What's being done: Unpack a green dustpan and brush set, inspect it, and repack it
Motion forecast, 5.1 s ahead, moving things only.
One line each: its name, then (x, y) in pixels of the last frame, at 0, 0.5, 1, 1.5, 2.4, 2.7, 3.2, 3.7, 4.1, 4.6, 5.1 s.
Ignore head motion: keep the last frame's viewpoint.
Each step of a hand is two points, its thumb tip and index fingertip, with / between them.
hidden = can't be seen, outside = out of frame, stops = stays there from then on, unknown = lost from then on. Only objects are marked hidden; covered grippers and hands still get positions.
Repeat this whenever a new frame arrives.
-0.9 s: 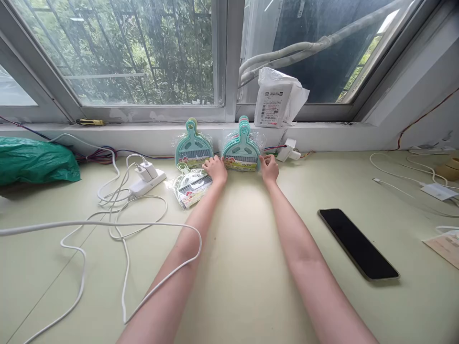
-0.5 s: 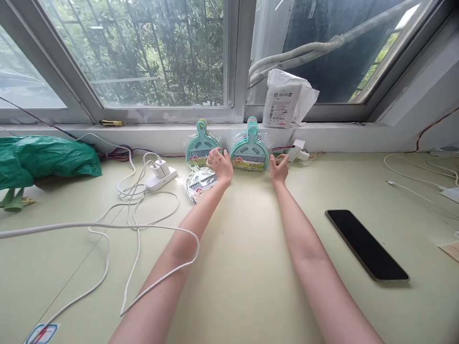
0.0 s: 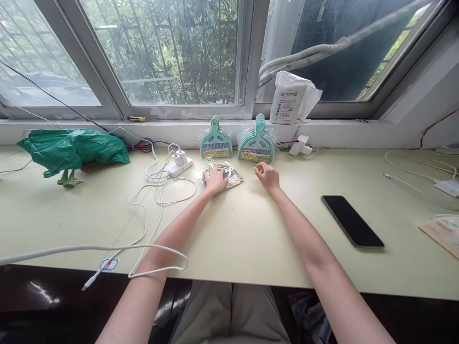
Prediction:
light green dustpan: (224, 177) (244, 205) (244, 188) (252, 181) (250, 190) (259, 183) (250, 185) (240, 189) (252, 198) (248, 205) (242, 197)
small green brush with grey bristles: (224, 176) (243, 201) (243, 185) (250, 180) (249, 188) (258, 180) (250, 182) (241, 187) (252, 196) (249, 197) (287, 202)
clear plastic packaging bag: (224, 177) (244, 206) (245, 189) (252, 182) (243, 183) (187, 162) (184, 190) stops
colourful paper label card: (229, 183) (246, 218) (246, 203) (258, 194) (258, 200) (266, 194) (259, 196) (312, 180) (334, 200) stops
left hand: (227, 178)/(226, 170) (228, 184)/(219, 169) (236, 190)/(236, 186) (239, 190)/(243, 185) (215, 176)/(221, 175) (175, 173)/(170, 167) (240, 188)/(239, 181) (231, 185)/(231, 182) (240, 189)/(245, 188) (239, 187)/(247, 188) (224, 190)/(226, 191)
right hand: (255, 168)/(257, 168) (258, 194)/(258, 188) (257, 198)/(255, 200) (265, 190)/(268, 189) (264, 192)/(266, 187) (271, 189)/(274, 185) (266, 190)/(268, 186) (314, 177)/(295, 182) (273, 184)/(268, 189) (253, 187)/(252, 194) (289, 186)/(289, 191)

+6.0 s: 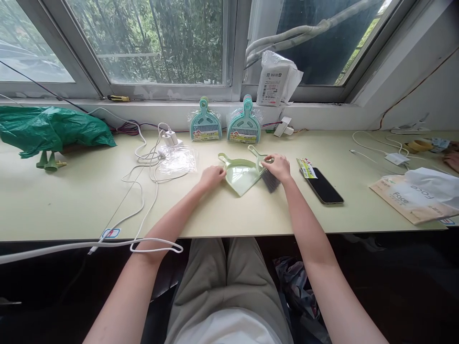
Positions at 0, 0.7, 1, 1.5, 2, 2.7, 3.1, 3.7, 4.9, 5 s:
light green dustpan: (242, 176) (253, 176) (253, 175) (253, 175) (246, 175) (243, 170) (226, 163) (228, 163) stops
small green brush with grey bristles: (266, 170) (253, 176) (252, 175) (252, 175) (246, 174) (243, 168) (225, 162) (227, 161) stops
colourful paper label card: (307, 169) (307, 169) (307, 169) (307, 169) (307, 169) (307, 169) (295, 163) (227, 170) (233, 170) (233, 171)
left hand: (226, 172)/(223, 180) (229, 175)/(234, 172) (227, 175)/(234, 175) (227, 177)/(233, 177) (227, 159)/(223, 148) (232, 171)/(234, 168) (217, 161)/(216, 160) (220, 156)/(226, 159) (223, 167)/(223, 159) (223, 168)/(223, 159)
right hand: (263, 163)/(264, 162) (244, 174)/(243, 172) (244, 174)/(243, 172) (243, 175)/(243, 173) (243, 167)/(246, 167) (263, 154)/(263, 156) (301, 167)/(299, 168) (237, 176)/(226, 171) (246, 164)/(249, 163) (247, 164)/(249, 163)

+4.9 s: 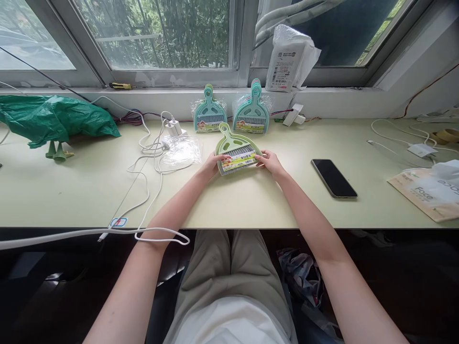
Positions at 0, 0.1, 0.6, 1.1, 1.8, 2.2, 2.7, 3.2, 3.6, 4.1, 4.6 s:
light green dustpan: (236, 153) (236, 153) (238, 144) (247, 143) (243, 155) (240, 154) (240, 154) (241, 143) (243, 140) stops
small green brush with grey bristles: (235, 149) (234, 150) (236, 141) (245, 140) (242, 153) (238, 151) (238, 150) (240, 140) (241, 137) stops
clear plastic packaging bag: (181, 152) (181, 152) (181, 152) (185, 153) (204, 148) (216, 132) (227, 130) (237, 122) (240, 125) (244, 126) (242, 128)
colourful paper label card: (238, 161) (238, 162) (241, 153) (251, 150) (249, 159) (245, 158) (243, 158) (245, 150) (248, 148) stops
left hand: (228, 158)/(228, 149) (228, 159)/(228, 149) (232, 152)/(228, 140) (198, 159)/(196, 155) (202, 155)/(208, 143) (212, 155)/(224, 142) (224, 153)/(233, 143) (221, 140)/(225, 136) (229, 146)/(231, 138) (237, 151)/(237, 143) (231, 149)/(221, 139)
right hand: (253, 155)/(255, 154) (253, 155)/(255, 154) (245, 154)/(244, 154) (254, 153)/(254, 152) (253, 159)/(251, 157) (248, 159)/(247, 157) (244, 158)/(244, 158) (250, 153)/(248, 151) (251, 151)/(251, 150) stops

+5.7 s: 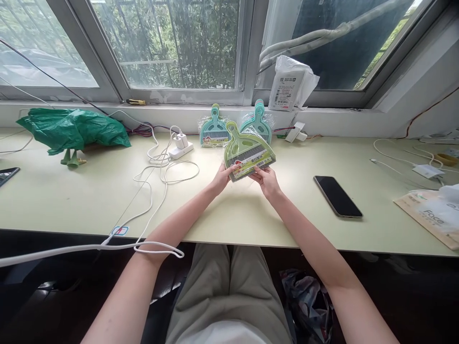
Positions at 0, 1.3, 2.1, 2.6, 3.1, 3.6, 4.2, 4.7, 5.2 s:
light green dustpan: (247, 155) (230, 157) (235, 166) (239, 163) (241, 162) (242, 163) (248, 156) stops
small green brush with grey bristles: (246, 152) (228, 155) (235, 165) (239, 161) (241, 159) (242, 160) (248, 154) stops
clear plastic packaging bag: (247, 151) (230, 158) (235, 166) (239, 163) (241, 162) (242, 163) (248, 156) stops
colourful paper label card: (251, 162) (233, 164) (237, 172) (241, 172) (243, 171) (243, 173) (248, 167) stops
left hand: (238, 164)/(238, 156) (218, 163)/(219, 159) (224, 172)/(229, 166) (228, 172)/(233, 167) (232, 173)/(234, 163) (235, 177)/(234, 162) (239, 170)/(240, 167) (236, 166)/(237, 170) (234, 168)/(230, 161)
right hand: (254, 165)/(255, 164) (262, 173)/(259, 163) (258, 169)/(253, 173) (260, 166)/(258, 165) (261, 164)/(262, 165) (258, 168)/(259, 163) (262, 167)/(267, 164) stops

